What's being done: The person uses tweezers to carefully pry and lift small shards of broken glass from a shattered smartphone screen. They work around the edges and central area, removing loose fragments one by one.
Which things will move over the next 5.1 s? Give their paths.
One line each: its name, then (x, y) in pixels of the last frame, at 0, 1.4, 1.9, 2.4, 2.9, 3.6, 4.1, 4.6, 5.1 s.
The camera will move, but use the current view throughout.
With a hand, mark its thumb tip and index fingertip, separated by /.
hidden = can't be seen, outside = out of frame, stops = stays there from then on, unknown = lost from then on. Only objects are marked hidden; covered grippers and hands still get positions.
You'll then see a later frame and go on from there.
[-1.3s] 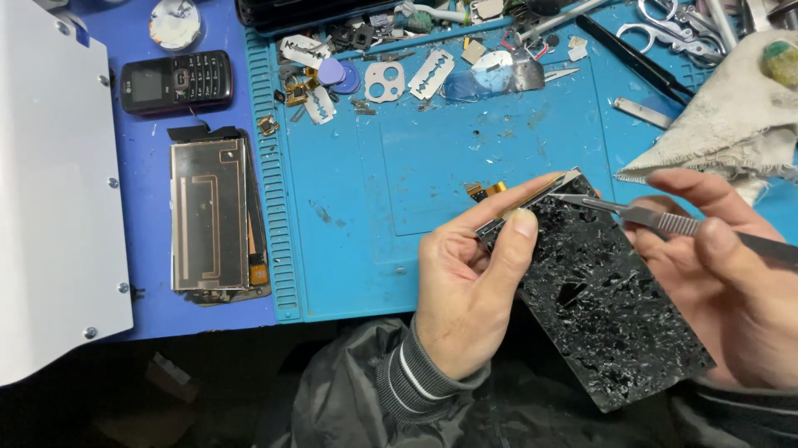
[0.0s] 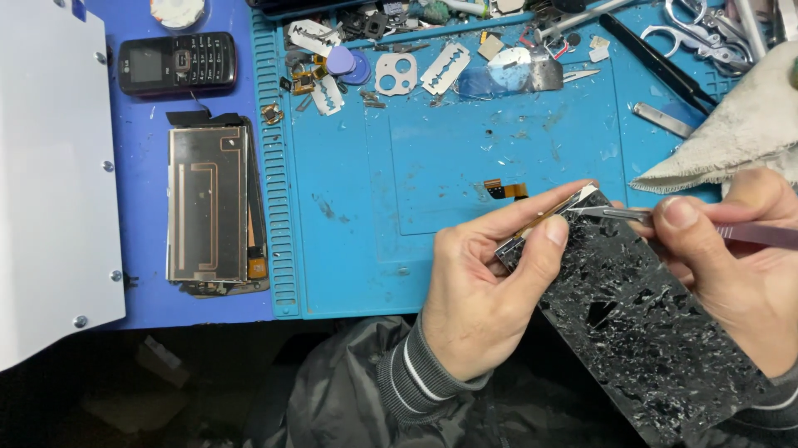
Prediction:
shattered black smartphone screen: (630, 317) (637, 330) (644, 331) (647, 329) (648, 330) (642, 335) stops
metal scalpel: (698, 227) (711, 226) (718, 224) (718, 221) (717, 220) (721, 223) (726, 223) (730, 217) (731, 218)
left hand: (560, 234)/(586, 193) (568, 243)/(599, 206) (571, 241)/(602, 204) (574, 242)/(602, 197) (574, 243)/(600, 196) (571, 246)/(604, 209) (575, 247)/(604, 207) stops
right hand: (681, 207)/(712, 217) (700, 211)/(734, 202) (701, 207)/(733, 203) (699, 206)/(733, 210) (702, 203)/(731, 211) (706, 207)/(739, 207) (707, 209)/(745, 206) (715, 204)/(739, 200) (713, 205)/(735, 204)

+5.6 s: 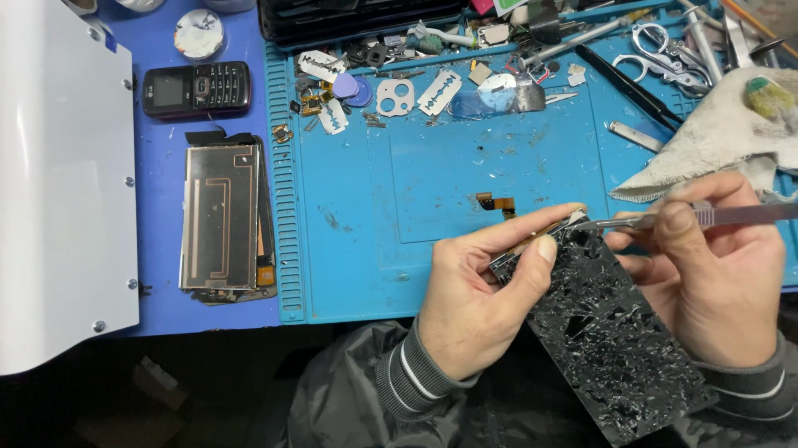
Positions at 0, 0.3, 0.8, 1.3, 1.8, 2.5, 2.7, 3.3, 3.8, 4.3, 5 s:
shattered black smartphone screen: (601, 330) (597, 323) (596, 332) (601, 329) (603, 329) (604, 348) (606, 328) (601, 320) (597, 316) (599, 322) (607, 326)
metal scalpel: (696, 218) (696, 214) (694, 216) (694, 219) (696, 218) (715, 203) (717, 206) (689, 217) (683, 222) (695, 213) (709, 211)
left hand: (550, 254)/(575, 216) (552, 254)/(577, 214) (554, 256)/(582, 219) (557, 255)/(582, 217) (557, 256)/(584, 219) (560, 272)/(589, 234) (551, 246)/(573, 208) (552, 244)/(576, 201) (552, 245)/(574, 200) (554, 250)/(581, 209) (560, 249)/(582, 208)
right hand: (675, 211)/(686, 191) (676, 214)/(685, 198) (677, 212)/(699, 198) (678, 214)/(699, 202) (683, 212)/(696, 204) (718, 187)/(694, 197) (731, 196)/(752, 179) (680, 212)/(704, 198) (675, 217)/(702, 200) (684, 211)/(708, 195) (703, 197)/(713, 190)

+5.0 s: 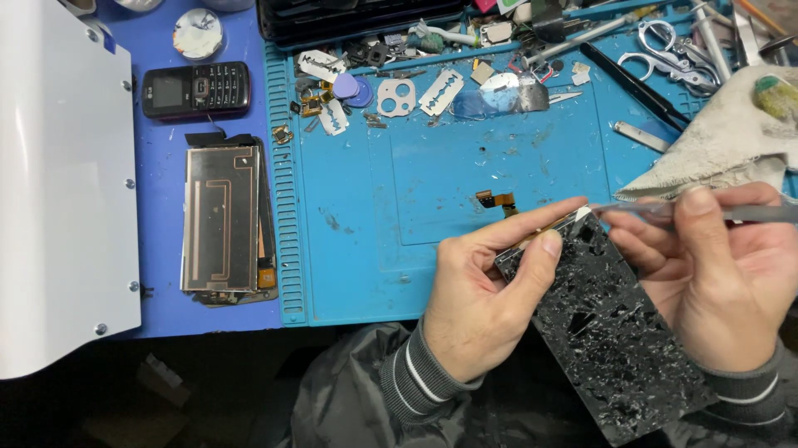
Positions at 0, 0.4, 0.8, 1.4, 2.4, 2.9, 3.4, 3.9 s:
shattered black smartphone screen: (605, 326) (608, 344) (586, 318) (580, 330) (589, 326) (590, 329) (590, 327) (602, 371)
metal scalpel: (708, 212) (660, 250) (619, 282) (613, 273) (633, 245) (632, 268) (646, 245) (719, 193)
left hand: (557, 249)/(579, 208) (562, 263)/(558, 177) (570, 283)/(538, 181) (562, 292)/(535, 176) (577, 294)/(560, 181) (574, 296)/(556, 180) (575, 291)/(557, 179) (551, 269)/(508, 154)
right hand: (702, 198)/(712, 191) outside/(797, 195) (656, 270)/(599, 263) (653, 271)/(587, 255) (662, 261)/(626, 253) (650, 265)/(614, 254) (655, 262)/(626, 254) (664, 179)/(681, 156)

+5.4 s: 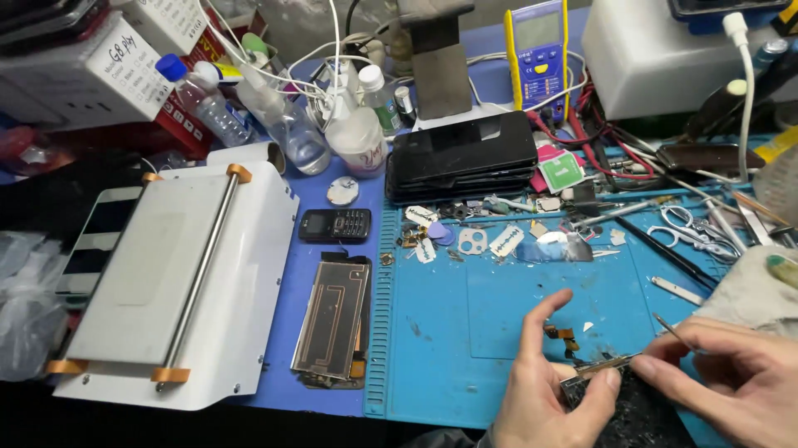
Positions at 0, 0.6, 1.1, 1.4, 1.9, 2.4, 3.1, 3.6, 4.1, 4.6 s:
shattered black smartphone screen: (626, 411) (622, 434) (624, 426) (630, 416) (610, 364) (593, 357) (611, 387) (608, 391) (607, 391) (600, 393)
metal scalpel: (683, 341) (658, 343) (692, 361) (705, 372) (722, 362) (716, 386) (711, 369) (706, 370) (703, 367) (696, 368)
left hand: (604, 378)/(562, 295) (592, 389)/(547, 301) (570, 367)/(532, 300) (543, 348)/(527, 295) (557, 347)/(526, 279) (540, 347)/(537, 321) (550, 364)/(564, 347) (544, 354)/(557, 343) (553, 365)/(555, 339) (542, 364)/(556, 341)
right hand: (647, 373)/(647, 369) (622, 379)/(621, 378) (652, 385)/(645, 380) (660, 396)/(650, 389) (673, 378)/(663, 368) (663, 398)/(658, 392) (667, 388)/(668, 381) (667, 387)/(665, 381) (664, 383)/(660, 381) (652, 383)/(648, 381)

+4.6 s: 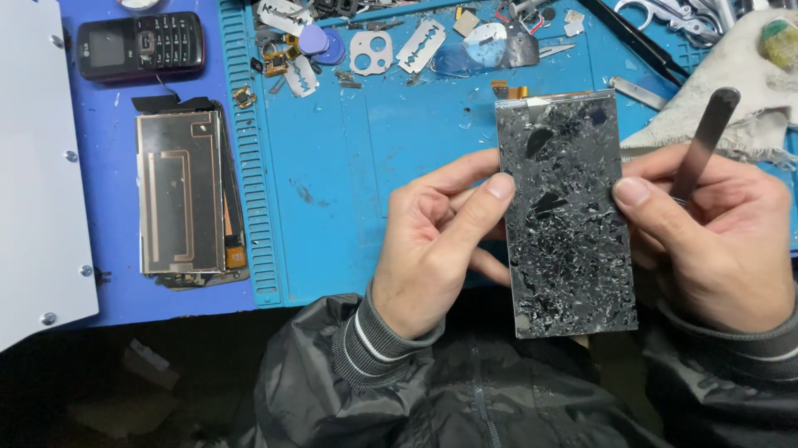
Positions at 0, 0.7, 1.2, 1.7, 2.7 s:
shattered black smartphone screen: (566, 214) (560, 213) (557, 202) (556, 197) (559, 205)
metal scalpel: (692, 168) (735, 191) (735, 142) (734, 106) (667, 202)
left hand: (502, 191)/(520, 153) (512, 199)/(522, 158) (509, 188)/(513, 140) (508, 189)/(505, 139) (514, 188)/(519, 147)
right hand: (628, 192)/(621, 189) (781, 152)/(713, 135) (766, 228)/(764, 242) (785, 214)/(750, 142) (684, 215)/(667, 182)

